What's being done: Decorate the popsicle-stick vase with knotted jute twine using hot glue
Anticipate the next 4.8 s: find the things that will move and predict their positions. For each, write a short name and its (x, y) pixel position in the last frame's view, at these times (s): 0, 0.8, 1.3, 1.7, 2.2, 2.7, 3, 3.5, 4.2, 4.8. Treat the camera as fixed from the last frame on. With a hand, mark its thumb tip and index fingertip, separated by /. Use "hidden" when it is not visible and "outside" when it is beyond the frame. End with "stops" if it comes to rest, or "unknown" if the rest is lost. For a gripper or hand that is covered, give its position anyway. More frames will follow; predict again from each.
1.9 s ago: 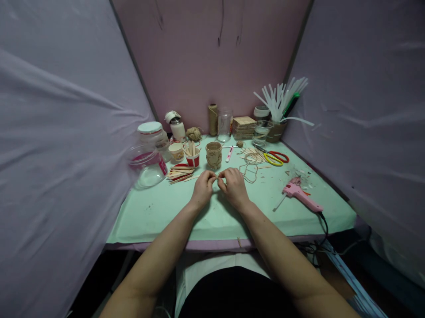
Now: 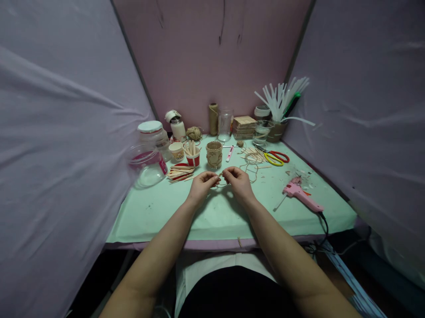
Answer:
right hand: (224, 171)/(224, 174) (223, 171)/(223, 175) (222, 171)/(223, 174) (219, 175)/(219, 177) (219, 175)/(218, 179) (221, 175)/(220, 178) (219, 176)/(218, 179) (221, 177)/(221, 180) (220, 177)/(220, 176) (217, 180)/(218, 178)

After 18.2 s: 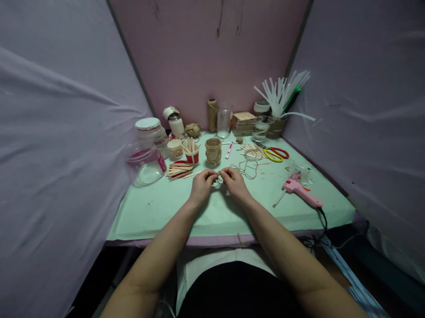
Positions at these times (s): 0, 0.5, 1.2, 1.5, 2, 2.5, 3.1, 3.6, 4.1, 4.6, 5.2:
right hand: (220, 171)/(221, 175) (220, 171)/(220, 175) (221, 175)/(222, 177) (220, 175)/(221, 176) (221, 176)/(223, 177) (222, 176)/(221, 172) (222, 172)/(221, 175) (221, 173)/(221, 175) (222, 171)/(223, 175) (226, 166)/(228, 169) (221, 170)/(223, 174)

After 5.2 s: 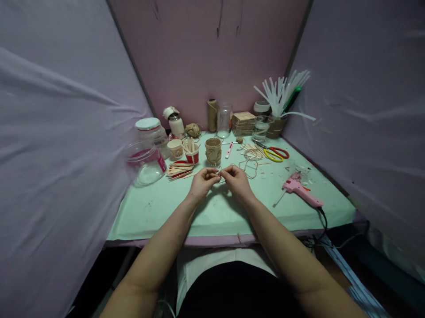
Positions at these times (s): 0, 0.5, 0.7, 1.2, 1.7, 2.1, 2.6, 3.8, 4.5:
length of jute twine: (220, 175) (221, 174) (221, 173) (219, 174) (212, 174) (206, 167) (218, 167) (224, 167) (225, 166)
left hand: (222, 177)/(217, 171) (223, 177)/(216, 173) (222, 175)/(218, 171) (221, 176)/(215, 172) (210, 176)/(209, 172) (160, 160)/(159, 163) (180, 162)/(180, 161) (226, 165)/(224, 167) (227, 167)/(225, 166)
right hand: (220, 170)/(222, 174) (222, 169)/(224, 173) (222, 169)/(224, 172) (220, 169)/(221, 173) (214, 178)/(211, 166) (232, 162)/(230, 168) (261, 142)/(266, 137) (224, 162)/(224, 164) (225, 161)/(225, 165)

